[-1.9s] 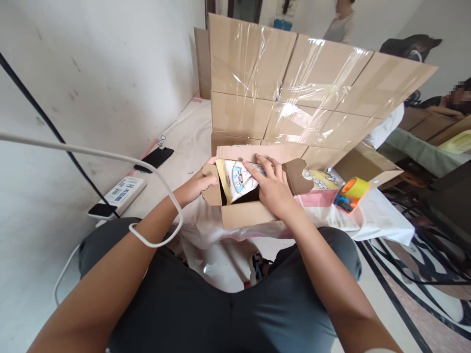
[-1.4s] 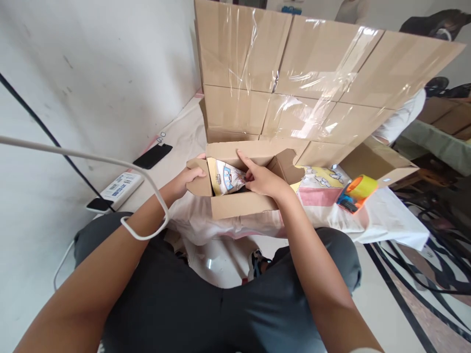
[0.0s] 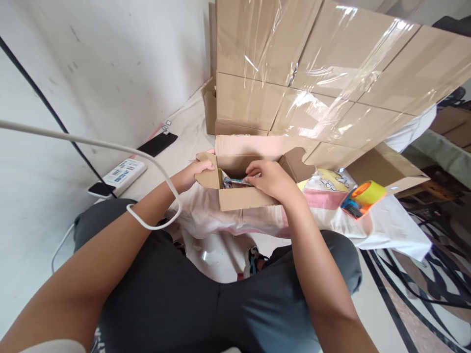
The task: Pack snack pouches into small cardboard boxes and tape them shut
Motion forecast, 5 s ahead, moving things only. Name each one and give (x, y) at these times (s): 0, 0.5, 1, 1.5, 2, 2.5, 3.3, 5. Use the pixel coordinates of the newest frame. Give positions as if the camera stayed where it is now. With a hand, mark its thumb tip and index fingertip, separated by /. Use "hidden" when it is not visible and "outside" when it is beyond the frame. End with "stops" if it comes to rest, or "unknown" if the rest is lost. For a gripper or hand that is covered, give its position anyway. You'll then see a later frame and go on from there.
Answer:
white and yellow snack pouch: (237, 181) (248, 184) (265, 180) hidden hidden hidden hidden hidden
small cardboard box: (252, 180) (258, 182) (254, 187) (254, 184) (251, 178) (252, 178) (232, 172) (232, 172)
orange and blue tape dispenser with yellow roll: (363, 199) (363, 199) (363, 199) (363, 199) (363, 199) (362, 196) (311, 201) (302, 224)
left hand: (215, 167)/(218, 160) (218, 162)/(227, 143) (231, 165)/(231, 160) (245, 199)/(258, 181) (234, 182)/(247, 173) (241, 187)/(254, 172) (279, 245)/(286, 225) (290, 267)/(286, 267)
right hand: (249, 177)/(247, 175) (335, 160)/(309, 165) (300, 192)/(287, 181) (284, 178)/(288, 171) unknown

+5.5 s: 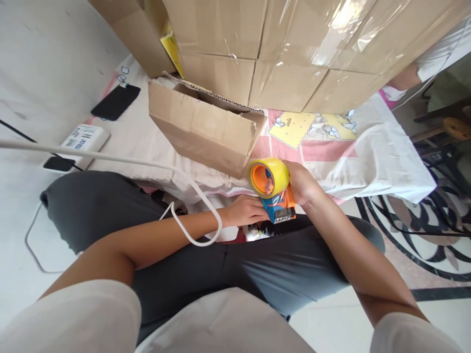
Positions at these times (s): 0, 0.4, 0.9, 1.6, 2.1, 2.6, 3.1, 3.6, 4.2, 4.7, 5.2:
orange and blue tape dispenser with yellow roll: (272, 188) (273, 180) (279, 157) (301, 167) (322, 157) (338, 148) stops
strip of clear tape: hidden hidden hidden (269, 203) (255, 215) (269, 195) (269, 183) (272, 183) (260, 158) (219, 142) (221, 143)
left hand: (269, 219)/(268, 221) (270, 214)/(271, 216) (270, 201)/(265, 210) (280, 210)/(267, 212) (261, 223)/(254, 227) (272, 212)/(278, 205) (266, 196)/(272, 192) (272, 200)/(280, 190) (250, 180)/(275, 170) (219, 147)/(221, 139) (234, 129)/(233, 130)
right hand: (272, 161)/(278, 168) (275, 154)/(277, 158) (288, 146)/(282, 153) (343, 141)/(313, 160) unknown

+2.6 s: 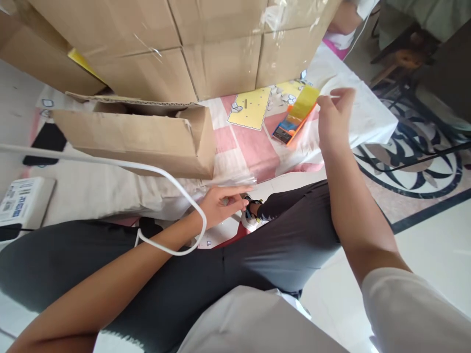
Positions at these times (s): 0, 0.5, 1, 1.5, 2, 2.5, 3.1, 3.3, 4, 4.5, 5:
small cardboard box: (140, 137) (140, 137) (140, 137) (140, 137) (148, 139) (151, 138) (139, 135) (139, 135) (151, 135) stops
strip of clear tape: (243, 185) (232, 175) (233, 174) (204, 155) (147, 155) (156, 153) (158, 129) (155, 119) (173, 112) (184, 105) (186, 101)
left hand: (250, 201)/(254, 192) (235, 189)/(240, 183) (238, 192)/(243, 179) (206, 181)/(218, 164) (150, 160)/(148, 150) (162, 134)/(167, 135) (162, 130)/(163, 126) (152, 123)/(150, 115) (185, 159)/(140, 100) (180, 159)/(177, 131) (183, 157)/(186, 129)

